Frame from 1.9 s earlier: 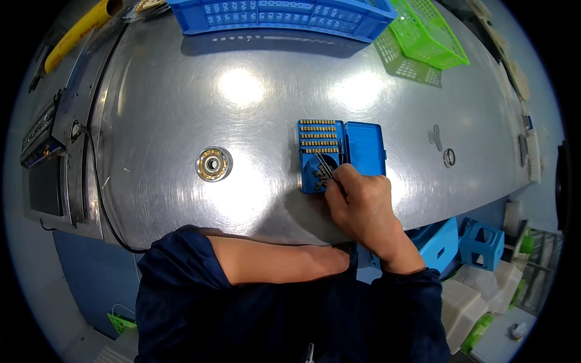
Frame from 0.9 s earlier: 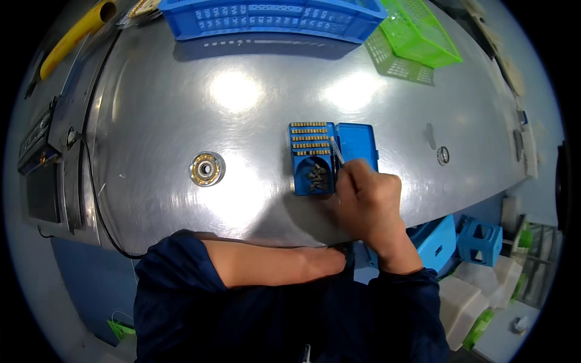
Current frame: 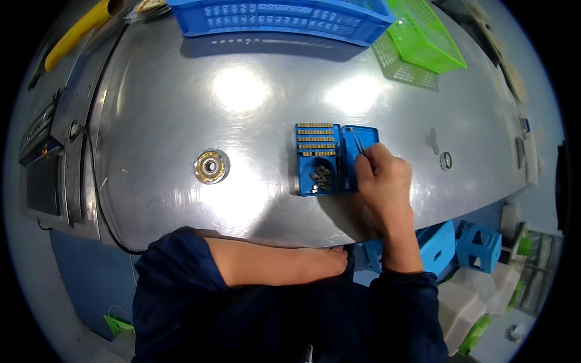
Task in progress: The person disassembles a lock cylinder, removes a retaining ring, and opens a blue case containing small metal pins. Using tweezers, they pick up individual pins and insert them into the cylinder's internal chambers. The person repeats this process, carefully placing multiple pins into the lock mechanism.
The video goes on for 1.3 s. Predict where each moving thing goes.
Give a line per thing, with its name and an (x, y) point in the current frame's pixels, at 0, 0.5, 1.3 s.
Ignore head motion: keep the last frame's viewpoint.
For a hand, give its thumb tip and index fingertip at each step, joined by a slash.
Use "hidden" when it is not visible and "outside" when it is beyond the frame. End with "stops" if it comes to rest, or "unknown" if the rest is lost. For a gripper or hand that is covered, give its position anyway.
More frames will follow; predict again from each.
metal tweezers: (359, 144) (319, 169) (316, 171)
right hand: (364, 156)/(368, 163) (328, 185)/(331, 190) (324, 183)/(328, 187)

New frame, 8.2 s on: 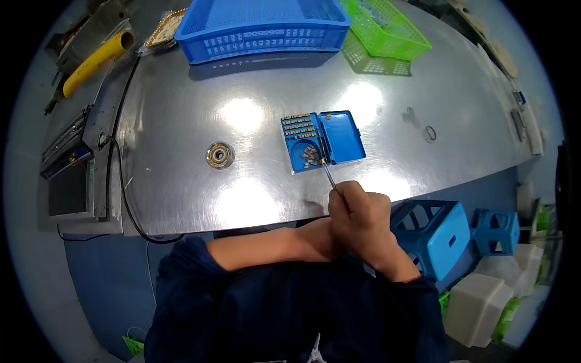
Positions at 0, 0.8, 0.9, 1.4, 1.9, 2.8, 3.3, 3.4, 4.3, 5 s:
metal tweezers: (330, 179) (312, 218) (312, 220) (335, 208) (338, 160) (338, 110) (239, 145) (225, 146) hidden (314, 149)
round metal lock cylinder: (219, 155) (219, 155) (219, 155) (219, 155) (219, 155) (219, 155) (219, 155) (221, 154) (245, 177) (289, 162)
small brass pin: (323, 162) (303, 196) (301, 197) (288, 190) (308, 196) hidden hidden hidden hidden hidden
right hand: (334, 193)/(340, 198) (317, 229)/(330, 240) (316, 232)/(329, 241) (332, 222)/(344, 217) (326, 209)/(333, 194) (340, 114)/(341, 111) (235, 165)/(248, 137) (224, 169)/(241, 140) (257, 178)/(264, 140) (325, 155)/(331, 142)

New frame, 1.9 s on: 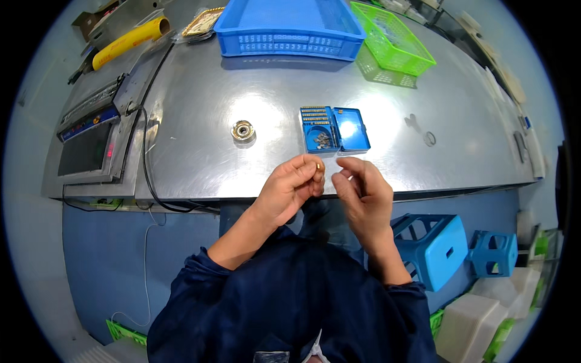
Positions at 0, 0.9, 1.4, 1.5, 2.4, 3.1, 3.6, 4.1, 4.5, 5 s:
metal tweezers: (346, 144) (348, 110) (261, 126) (248, 127) hidden (328, 117) (319, 126) (326, 112) (371, 102) (313, 115)
round metal lock cylinder: (242, 131) (242, 131) (242, 131) (244, 131) (268, 141) (307, 130) (303, 132) (301, 129) (291, 116) (296, 120)
left hand: (310, 162)/(321, 168) (292, 179)/(294, 177) (239, 174)/(244, 171) (214, 173)/(222, 171) (247, 128)/(280, 118) (282, 115)/(311, 109) (281, 116)/(309, 111) (275, 113)/(304, 109) (265, 102)/(292, 96) (270, 103)/(295, 98)
right hand: (334, 179)/(341, 164) (350, 114)/(351, 111) (256, 141)/(269, 120) (244, 146)/(262, 124) (279, 142)/(287, 115) (337, 123)/(342, 114) (325, 127)/(324, 118) (332, 118)/(336, 109) (376, 100)/(378, 96) (324, 118)/(322, 105)

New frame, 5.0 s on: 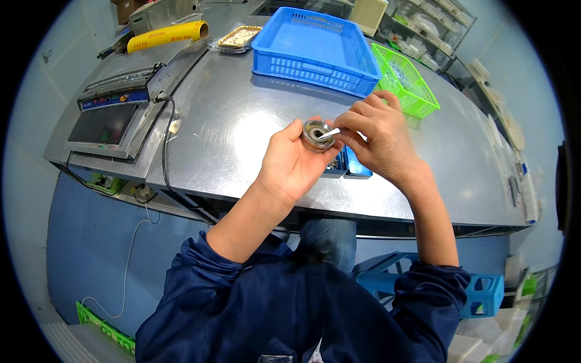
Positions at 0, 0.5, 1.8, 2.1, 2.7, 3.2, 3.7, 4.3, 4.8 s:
metal tweezers: (333, 132) (330, 137) (328, 141) (331, 128) (312, 174) (309, 170) (311, 170) (337, 159) (335, 159)
round metal lock cylinder: (318, 135) (315, 139) hidden (309, 141) (297, 144) (298, 143) (298, 144) (287, 149) (286, 150)
right hand: (341, 137)/(342, 125) (339, 138)/(340, 131) (337, 140)/(335, 133) (346, 130)/(343, 125) (314, 182)/(319, 188) (312, 176)/(319, 186) (315, 178)/(321, 186) (341, 164)/(343, 170) (339, 164)/(342, 170)

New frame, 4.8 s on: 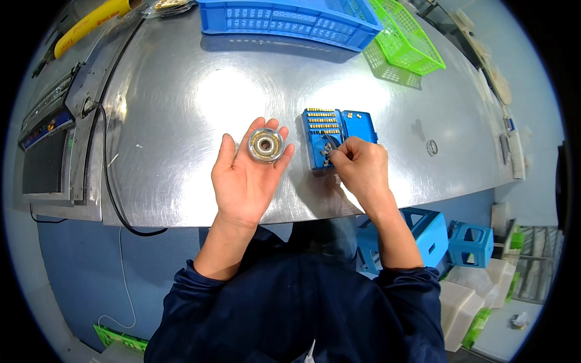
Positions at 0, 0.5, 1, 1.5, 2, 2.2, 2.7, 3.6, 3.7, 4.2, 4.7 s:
metal tweezers: (332, 143) (332, 144) (402, 142) hidden hidden hidden hidden (401, 170) stops
round metal lock cylinder: (265, 145) (267, 146) (268, 147) (264, 147) (265, 147) (266, 147) (264, 145) (287, 148) stops
small brass pin: (359, 116) (359, 116) (359, 116) (359, 116) hidden hidden hidden (332, 162) (331, 162) (301, 179) (300, 177)
right hand: (338, 152)/(343, 160) (336, 152)/(342, 161) (401, 145)/(404, 151) (367, 120)/(366, 117) (362, 120)/(363, 118) (361, 119)/(363, 118) (373, 117)/(374, 118) (343, 169)/(334, 162) (344, 168)/(333, 164) (308, 189)/(311, 186) (307, 186)/(311, 185)

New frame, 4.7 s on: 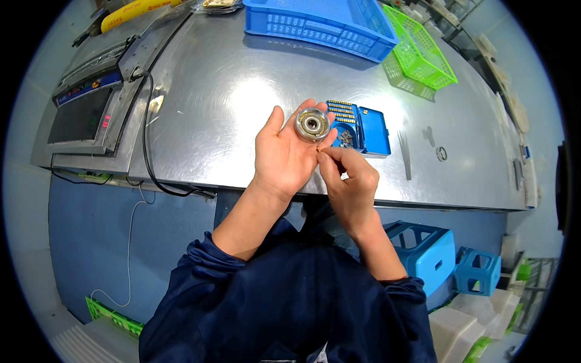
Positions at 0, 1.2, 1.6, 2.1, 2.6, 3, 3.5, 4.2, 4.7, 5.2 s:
round metal lock cylinder: (312, 124) (313, 127) (313, 127) (309, 124) (317, 124) (318, 124) (320, 126) (320, 127) (328, 132) (330, 138)
right hand: (323, 155)/(327, 155) (323, 148)/(327, 151) (320, 144)/(325, 149) (325, 146)/(335, 144) (333, 149)/(343, 148) (328, 148)/(340, 148) (372, 144)/(378, 142) (340, 151)/(364, 122) (320, 142)/(342, 112) (328, 153)/(341, 123)

